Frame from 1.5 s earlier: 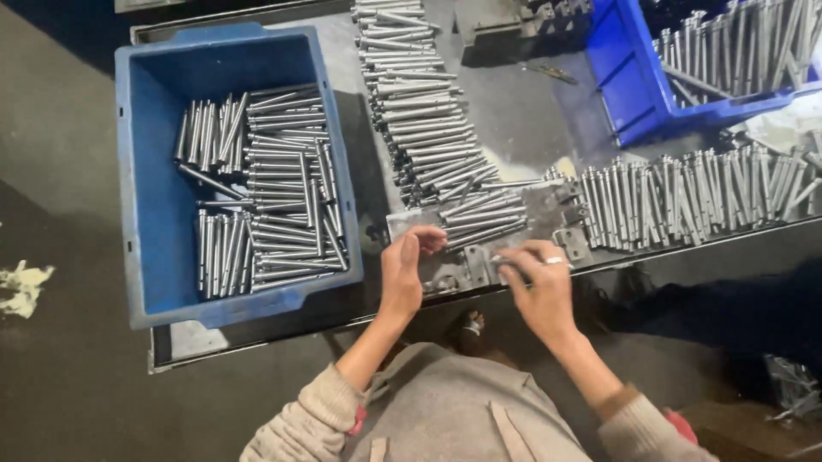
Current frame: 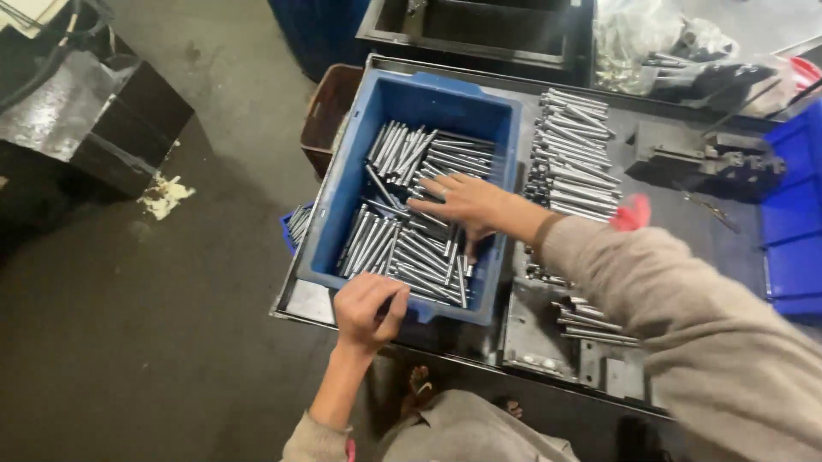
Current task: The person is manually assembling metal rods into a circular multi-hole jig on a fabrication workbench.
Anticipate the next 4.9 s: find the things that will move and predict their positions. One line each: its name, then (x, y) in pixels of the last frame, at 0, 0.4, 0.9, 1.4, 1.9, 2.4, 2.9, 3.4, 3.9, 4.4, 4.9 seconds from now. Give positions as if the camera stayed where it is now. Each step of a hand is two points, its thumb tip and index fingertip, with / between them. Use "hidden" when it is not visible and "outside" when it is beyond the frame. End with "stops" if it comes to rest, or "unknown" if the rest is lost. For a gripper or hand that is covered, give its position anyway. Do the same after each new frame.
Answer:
bundle of metal rods: (425, 261) (425, 261) (425, 261) (425, 261) (417, 258) (431, 256) (417, 255) (414, 261) (420, 259) (542, 266) (562, 317)
left hand: (408, 290)/(408, 292) (401, 273)/(402, 274) (406, 276)/(407, 279) (397, 278)/(399, 279) (398, 264)/(402, 264) (408, 242)/(425, 214) (389, 246)/(390, 248) (376, 246)/(384, 252) (362, 251)/(363, 243) (552, 328)/(529, 230) (575, 353)/(572, 278)
right hand: (480, 262)/(409, 202) (481, 268)/(412, 217) (443, 259)/(405, 250) (425, 229)/(410, 213) (417, 294)/(407, 215) (420, 237)/(421, 218) (411, 291)/(412, 213) (408, 289)/(413, 240) (399, 267)/(422, 240) (500, 278)/(518, 254) (536, 342)/(573, 287)

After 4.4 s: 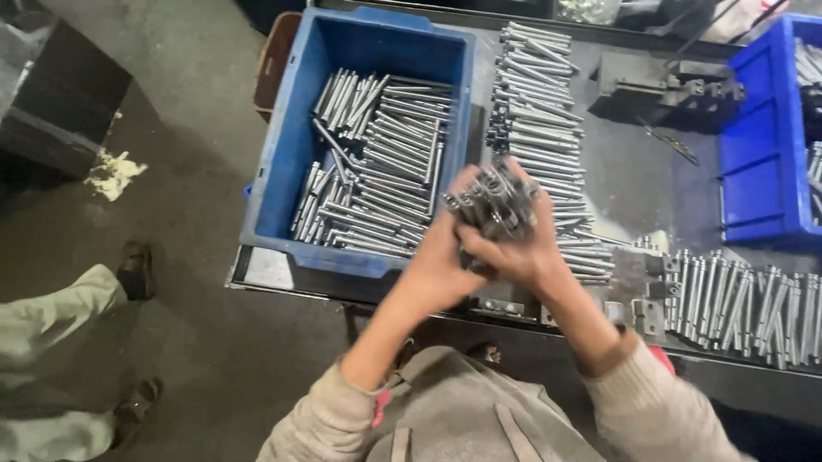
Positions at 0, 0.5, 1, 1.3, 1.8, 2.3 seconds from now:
bundle of metal rods: (492, 208) (553, 263) (558, 263) (550, 266) (542, 250) (551, 252)
single metal rod: hidden hidden hidden hidden (551, 285) (559, 336)
left hand: (505, 272)/(478, 171) (533, 295)/(530, 221) (553, 278)/(548, 240) (555, 296)/(551, 241) (533, 267)/(526, 232) (543, 261)/(530, 232)
right hand: (447, 224)/(467, 197) (492, 288)/(527, 228) (548, 301)/(545, 264) (538, 298)/(534, 282) (574, 302)/(572, 272) (565, 326)/(537, 345)

